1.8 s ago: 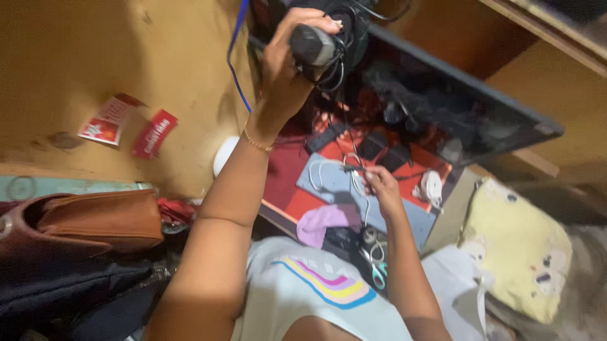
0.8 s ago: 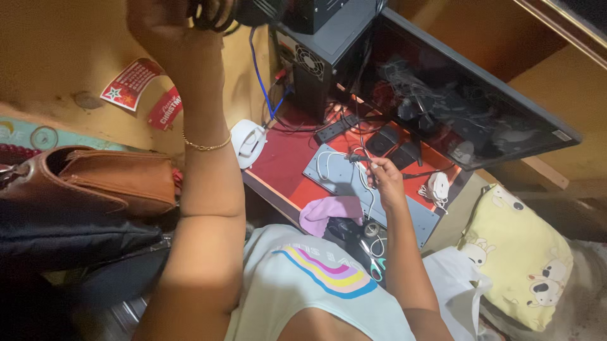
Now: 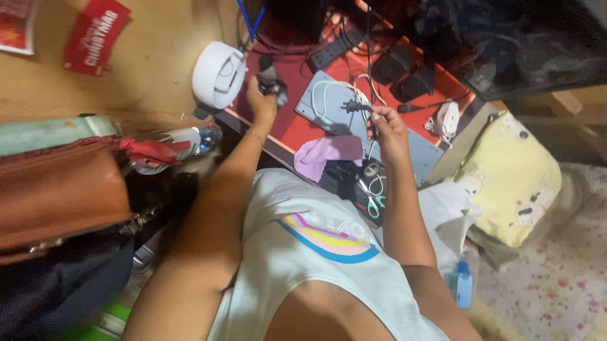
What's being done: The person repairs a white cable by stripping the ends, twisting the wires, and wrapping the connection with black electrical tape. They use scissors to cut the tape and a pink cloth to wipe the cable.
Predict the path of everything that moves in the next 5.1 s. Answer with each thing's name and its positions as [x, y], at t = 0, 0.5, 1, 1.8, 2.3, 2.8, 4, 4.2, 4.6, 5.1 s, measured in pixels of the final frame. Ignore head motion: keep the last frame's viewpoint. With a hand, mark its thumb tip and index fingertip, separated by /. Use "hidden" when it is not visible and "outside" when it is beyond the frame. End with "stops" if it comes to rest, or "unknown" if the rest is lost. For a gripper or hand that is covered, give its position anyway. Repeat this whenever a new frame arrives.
black and grey desktop microphone with wrapped cord: [271, 87] [261, 79] [282, 70] stops
black power cord with two-pin plug: [357, 107] [348, 111] [322, 154] [314, 186] [357, 93] [356, 90] [356, 88] [359, 89] [362, 85] [314, 113]
left hand: [277, 85]/[268, 75] [259, 96]/[246, 87] [308, 115]/[312, 109] [336, 67]/[345, 65] [351, 104]/[353, 89] [349, 99]/[354, 89] [352, 98]/[342, 92] [352, 99]/[344, 93] [352, 101]/[343, 96] [328, 61]/[334, 36]
right hand: [375, 114]/[373, 111] [365, 119]/[364, 115] [339, 151]/[337, 148] [325, 194]/[323, 188] [361, 95]/[362, 94] [359, 98]/[360, 98] [375, 86]/[353, 86] [371, 89]/[350, 84] [360, 91]/[352, 94] [299, 147]/[297, 134]

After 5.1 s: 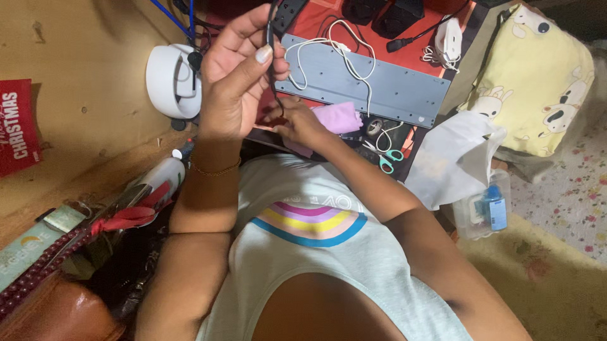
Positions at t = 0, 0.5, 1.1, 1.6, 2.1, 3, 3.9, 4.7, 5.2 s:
black power cord with two-pin plug: [277, 99] [281, 38] outside outside outside [277, 1] outside [260, 59] [261, 85]
black power strip: [290, 13] [290, 13] outside outside outside outside outside [283, 44] [283, 44]
left hand: [268, 52]/[268, 12] [214, 2]/outside [281, 24]/[268, 2] [285, 15]/outside [293, 16]/[276, 0] [278, 83]/[264, 74] [283, 14]/outside [263, 103]/[257, 93] [277, 106]/[270, 93]
right hand: [274, 131]/[268, 118] [302, 38]/[307, 32] outside [317, 7]/[321, 2] outside [288, 5]/[284, 0] outside [268, 66]/[269, 58] [322, 144]/[320, 138]

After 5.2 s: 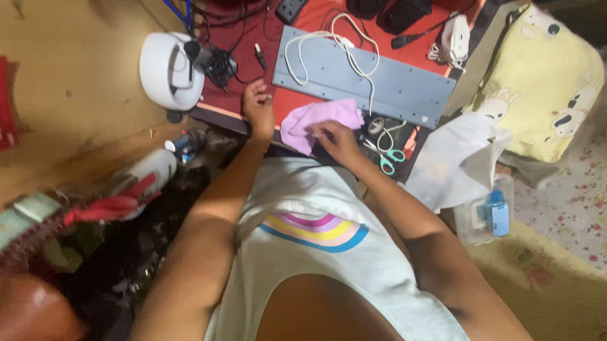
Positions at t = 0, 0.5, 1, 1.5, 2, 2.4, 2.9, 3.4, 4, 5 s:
pink cloth: [317, 121] [317, 121] [306, 103] [305, 110] [280, 105] [362, 111] [383, 151] [389, 151] [376, 164] [357, 157]
white cable: [340, 45] [340, 45] [340, 45] [340, 45] [340, 45] [340, 45] [337, 56] [303, 87] [268, 87] [289, 107]
roll of black electrical tape: [377, 125] [377, 125] [377, 125] [377, 125] [377, 125] [377, 125] [377, 125] [348, 130] [345, 136] [345, 136]
left hand: [269, 96]/[261, 82] [394, 189]/[406, 172] [295, 120]/[336, 126] [314, 146]/[316, 121] [292, 130]/[289, 113] [318, 113]/[318, 107] [345, 91]/[346, 90] [301, 102]/[299, 97] [273, 101]/[278, 92] [306, 119]/[306, 125]
right hand: [317, 134]/[315, 127] [392, 160]/[380, 149] [363, 152]/[355, 135] [360, 154]/[368, 137] [310, 159]/[324, 123] [383, 126]/[393, 112] [401, 157]/[414, 147] [408, 156]/[414, 146] [393, 163]/[396, 154] [359, 157]/[369, 139]

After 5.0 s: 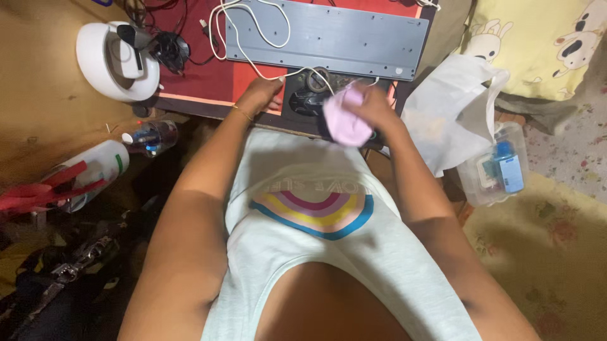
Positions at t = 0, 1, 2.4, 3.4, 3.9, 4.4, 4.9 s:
pink cloth: [348, 116] [349, 147] [366, 111] [377, 130] stops
white cable: [242, 40] [242, 40] [242, 40] [290, 12] [295, 4] [304, 5] outside
roll of black electrical tape: [318, 80] hidden [264, 90] stops
left hand: [283, 77]/[285, 85] [303, 90]/[305, 86] [268, 63]/[266, 64] [309, 28]/[316, 21] outside outside outside
right hand: [341, 106]/[350, 86] [344, 146]/[348, 129] [365, 105]/[371, 93] [320, 53]/[321, 48] [339, 74]/[340, 68] [332, 68]/[340, 23] [336, 31]/[331, 32]

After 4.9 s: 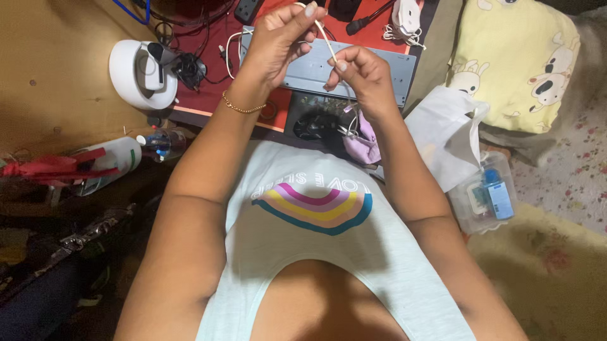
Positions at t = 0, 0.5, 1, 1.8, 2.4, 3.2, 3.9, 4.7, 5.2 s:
white cable: [324, 36] [333, 42] [345, 44] [402, 74] [401, 108] [352, 72] [317, 97] [386, 107] [405, 109]
left hand: [310, 7]/[320, 15] [327, 17]/[321, 33] [347, 15]/[330, 29] [360, 125]/[365, 121] [312, 108]/[319, 103] [340, 86]/[349, 89] [303, 75]/[311, 69] [348, 128]/[350, 126] [331, 122]/[332, 121]
right hand: [338, 63]/[334, 64] [348, 70]/[340, 75] [356, 78]/[346, 76] [454, 56]/[451, 51] [468, 111]/[470, 102] [366, 115]/[366, 98] [342, 111]/[341, 108] [429, 82]/[424, 83] [491, 105]/[492, 98]

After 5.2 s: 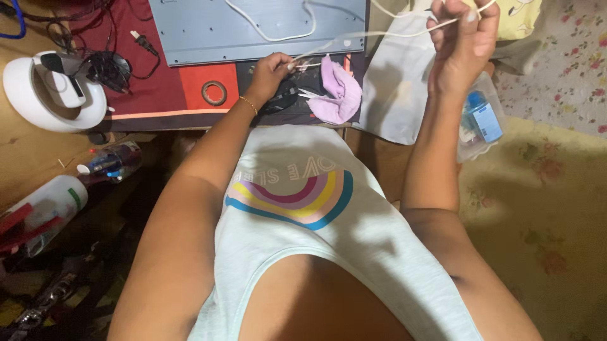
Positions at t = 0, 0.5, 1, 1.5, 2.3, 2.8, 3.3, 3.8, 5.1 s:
white cable: [370, 34] [280, 10] [275, 16] [281, 6] outside [244, 42] [268, 38] hidden [294, 60]
left hand: [292, 66]/[293, 65] [296, 64]/[289, 42] [253, 65]/[262, 54] [224, 63]/[230, 59] [208, 51]/[217, 40] [185, 12]/outside unknown
right hand: [471, 11]/outside [270, 36]/[268, 21] outside outside [297, 4]/[296, 20] [305, 76]/[297, 70] [322, 76]/[318, 69] [346, 63]/[344, 56] [304, 28]/outside

